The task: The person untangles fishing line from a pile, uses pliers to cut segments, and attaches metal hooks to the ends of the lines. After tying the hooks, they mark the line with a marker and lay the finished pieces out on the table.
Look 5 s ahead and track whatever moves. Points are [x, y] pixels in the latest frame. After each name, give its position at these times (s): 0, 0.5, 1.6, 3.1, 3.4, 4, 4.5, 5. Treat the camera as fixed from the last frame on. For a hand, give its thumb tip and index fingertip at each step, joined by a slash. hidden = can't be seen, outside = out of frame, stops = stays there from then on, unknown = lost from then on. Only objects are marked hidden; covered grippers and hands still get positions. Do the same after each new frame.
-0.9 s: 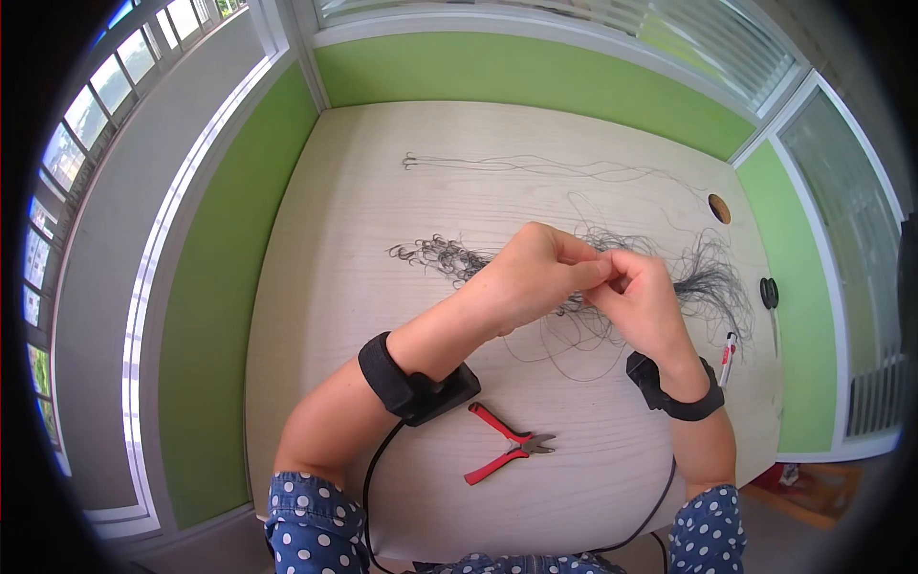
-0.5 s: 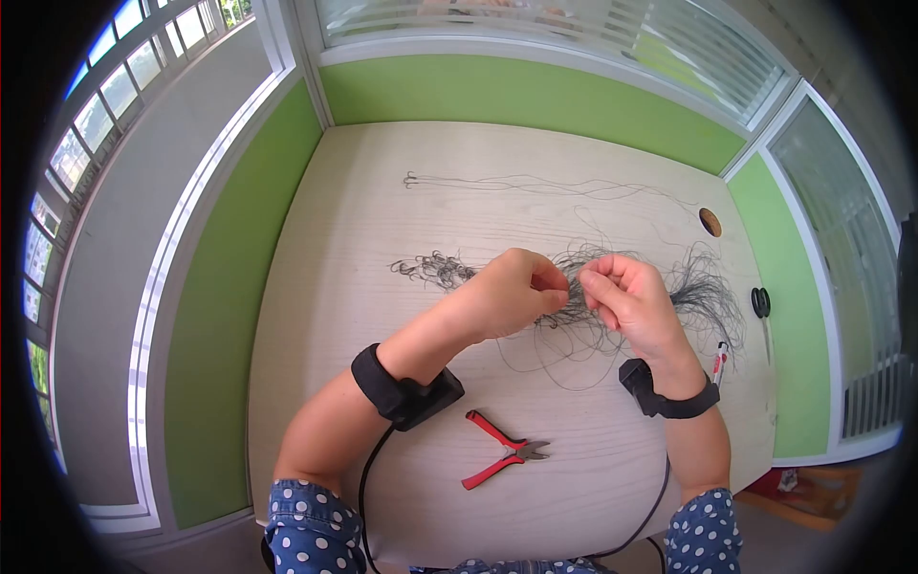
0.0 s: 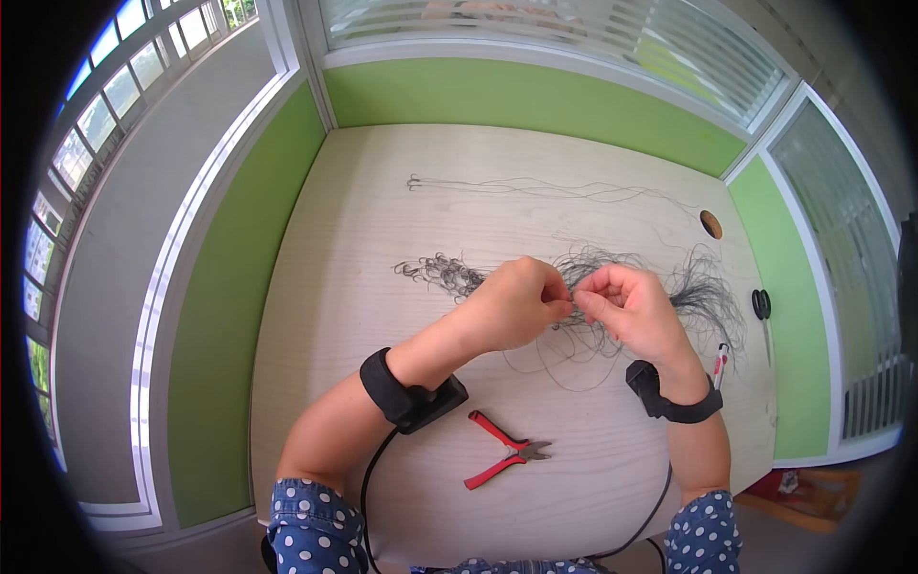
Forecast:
single fishing line with metal hook: [572, 303] [574, 301] [554, 189] stops
white lighter with red label: [720, 363] [720, 363] [720, 363] [720, 363] [723, 372] [631, 424] [631, 405] [640, 403]
left hand: [570, 306]/[556, 309] [573, 300]/[561, 302] [442, 183]/[438, 190] [399, 186]/[398, 185] [426, 198]/[423, 198] [632, 424]/[638, 381] [615, 420]/[621, 421] [586, 377]/[604, 362]
right hand: [580, 294]/[581, 297] [584, 293]/[588, 296] [696, 171]/[683, 184] [736, 328]/[743, 324] [720, 378]/[732, 367] [630, 437]/[630, 417] [628, 429]/[638, 423] [633, 429]/[632, 404]

